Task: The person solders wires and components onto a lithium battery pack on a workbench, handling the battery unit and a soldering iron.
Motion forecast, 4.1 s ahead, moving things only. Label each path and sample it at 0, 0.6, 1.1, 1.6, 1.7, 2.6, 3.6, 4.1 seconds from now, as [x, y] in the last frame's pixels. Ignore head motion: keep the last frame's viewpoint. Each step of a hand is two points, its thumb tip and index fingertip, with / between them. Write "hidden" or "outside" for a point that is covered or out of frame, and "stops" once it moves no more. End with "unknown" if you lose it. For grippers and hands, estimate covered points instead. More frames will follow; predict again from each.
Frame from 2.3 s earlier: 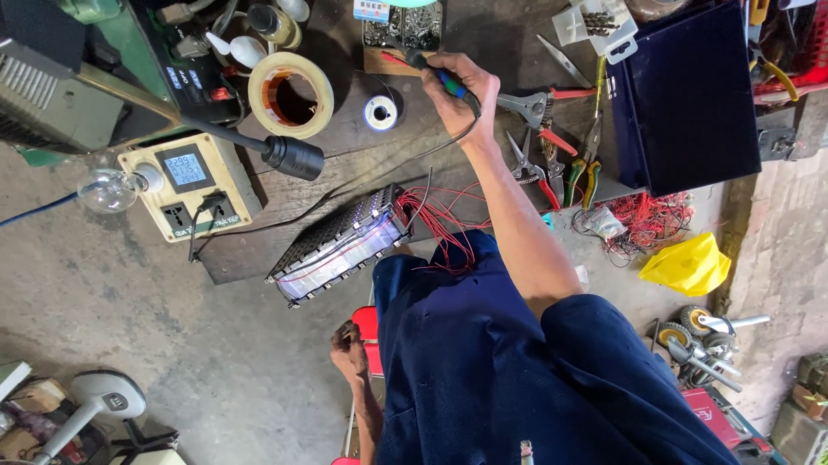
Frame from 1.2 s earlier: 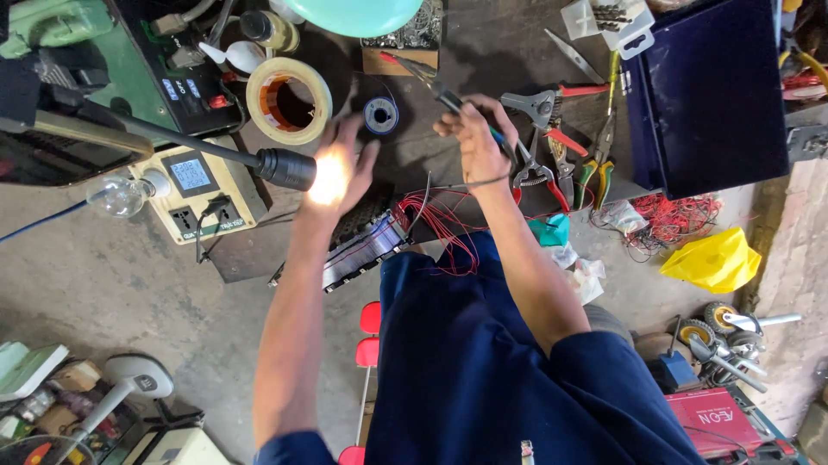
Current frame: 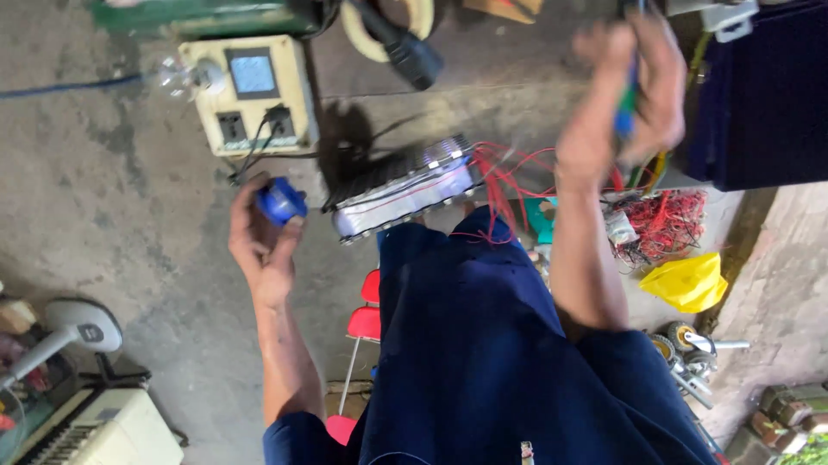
soldering iron with blue-green handle: [630, 84] [446, 291] [507, 300] [400, 266] [395, 260] [345, 266] [373, 235] [373, 233]
blue spool of solder wire: [281, 201] [308, 223] [276, 285] [291, 292] [297, 296] [315, 309] [292, 268] [292, 263]
left hand: [297, 220]/[264, 185] [293, 197]/[310, 202] [263, 262]/[284, 256] [301, 281]/[296, 258] [314, 287]/[307, 264] [343, 292]/[338, 284] [308, 247]/[301, 238] [306, 237]/[304, 239]
right hand: [621, 41]/[627, 31] [467, 378]/[474, 342] [511, 315]/[521, 314] [399, 281]/[394, 254] [388, 279]/[387, 252] [333, 278]/[332, 267] [366, 232]/[369, 226] [373, 234]/[370, 229]

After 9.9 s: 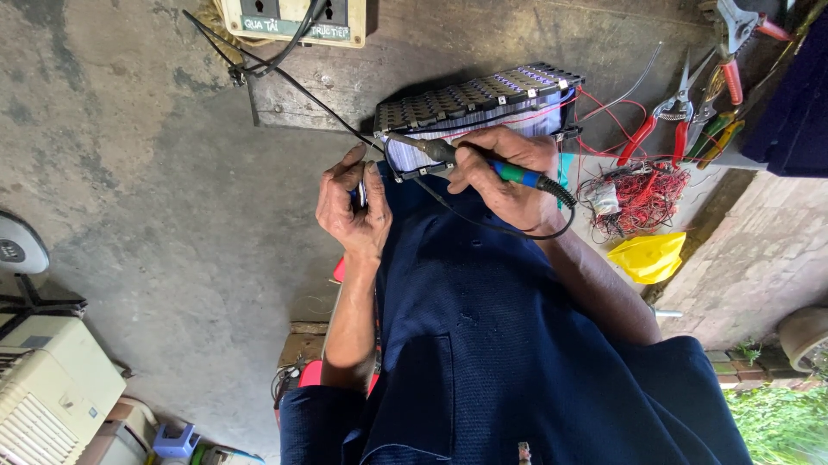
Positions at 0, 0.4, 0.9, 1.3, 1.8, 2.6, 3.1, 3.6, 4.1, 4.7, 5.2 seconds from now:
soldering iron with blue-green handle: [468, 159] [468, 159] [469, 159] [470, 157] [471, 157] [531, 174] [493, 211] [486, 198] [486, 189] stops
blue spool of solder wire: [360, 194] [356, 193] [355, 193] [356, 193] [357, 195] [323, 160] [362, 225] [379, 232] [386, 231] stops
left hand: [371, 165]/[368, 171] [369, 163]/[366, 171] [370, 164]/[366, 172] [371, 164]/[367, 172] [371, 165]/[368, 172] [308, 132]/[314, 143] [382, 199]/[380, 203] [387, 206]/[388, 212] [388, 204]/[391, 211] stops
right hand: [465, 150]/[470, 157] [465, 148]/[470, 157] [461, 145]/[469, 156] [462, 144]/[469, 156] [463, 144]/[472, 158] [538, 195]/[516, 175] [485, 219]/[486, 195] [473, 203]/[467, 196] [474, 195]/[472, 183] [474, 192]/[470, 179] [471, 190]/[465, 178]

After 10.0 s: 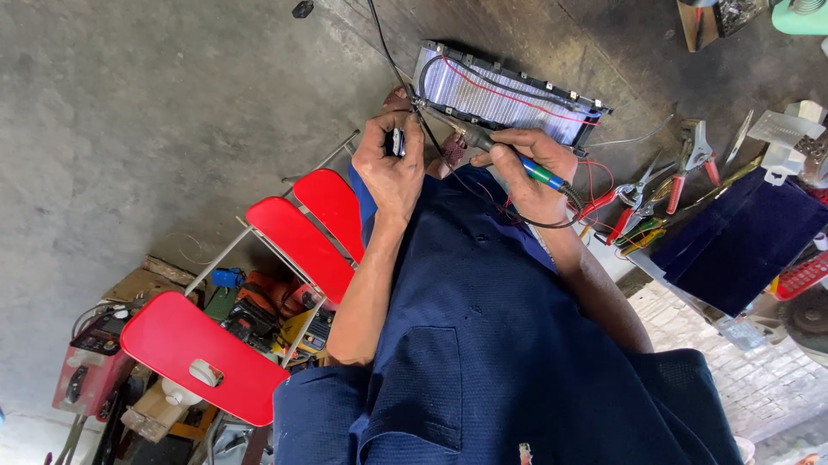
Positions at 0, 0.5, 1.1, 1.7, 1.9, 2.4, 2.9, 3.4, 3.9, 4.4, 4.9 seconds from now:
soldering iron with blue-green handle: [503, 152] [505, 154] [505, 151] [522, 155] [513, 175] [504, 194] [524, 152] [508, 155] [497, 159] stops
blue spool of solder wire: [396, 142] [391, 147] [396, 148] [409, 202] [413, 219] [449, 232] [382, 198] [375, 175] [385, 179] stops
left hand: [410, 115]/[406, 118] [401, 122]/[403, 125] [406, 121]/[409, 127] [385, 150]/[390, 161] [433, 200]/[435, 204] [468, 214]/[471, 214] [402, 183]/[402, 179] [390, 151]/[389, 157] [395, 153]/[395, 158] [395, 145]/[396, 150] [392, 147]/[392, 153]
right hand: [486, 146]/[486, 137] [483, 148]/[484, 140] [477, 144]/[483, 137] [517, 154]/[502, 141] [484, 196]/[493, 181] [477, 203]/[490, 196] [508, 161]/[506, 167] [494, 150]/[499, 142] [477, 154]/[482, 148] [483, 154]/[483, 153] [488, 147]/[493, 150]

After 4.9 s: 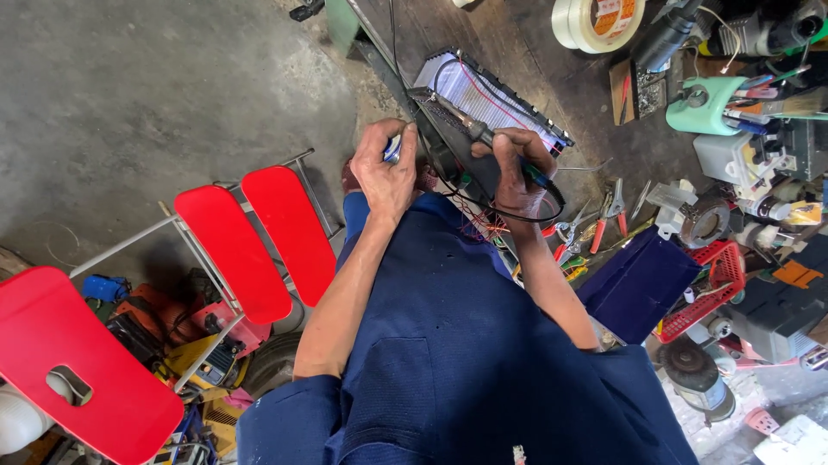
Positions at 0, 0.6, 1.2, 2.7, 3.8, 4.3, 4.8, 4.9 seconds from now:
right hand: [498, 136]/[499, 141] [491, 133]/[493, 132] [488, 137]/[495, 133] [488, 139]/[495, 135] [481, 148]/[498, 145] [479, 151]/[498, 146] stops

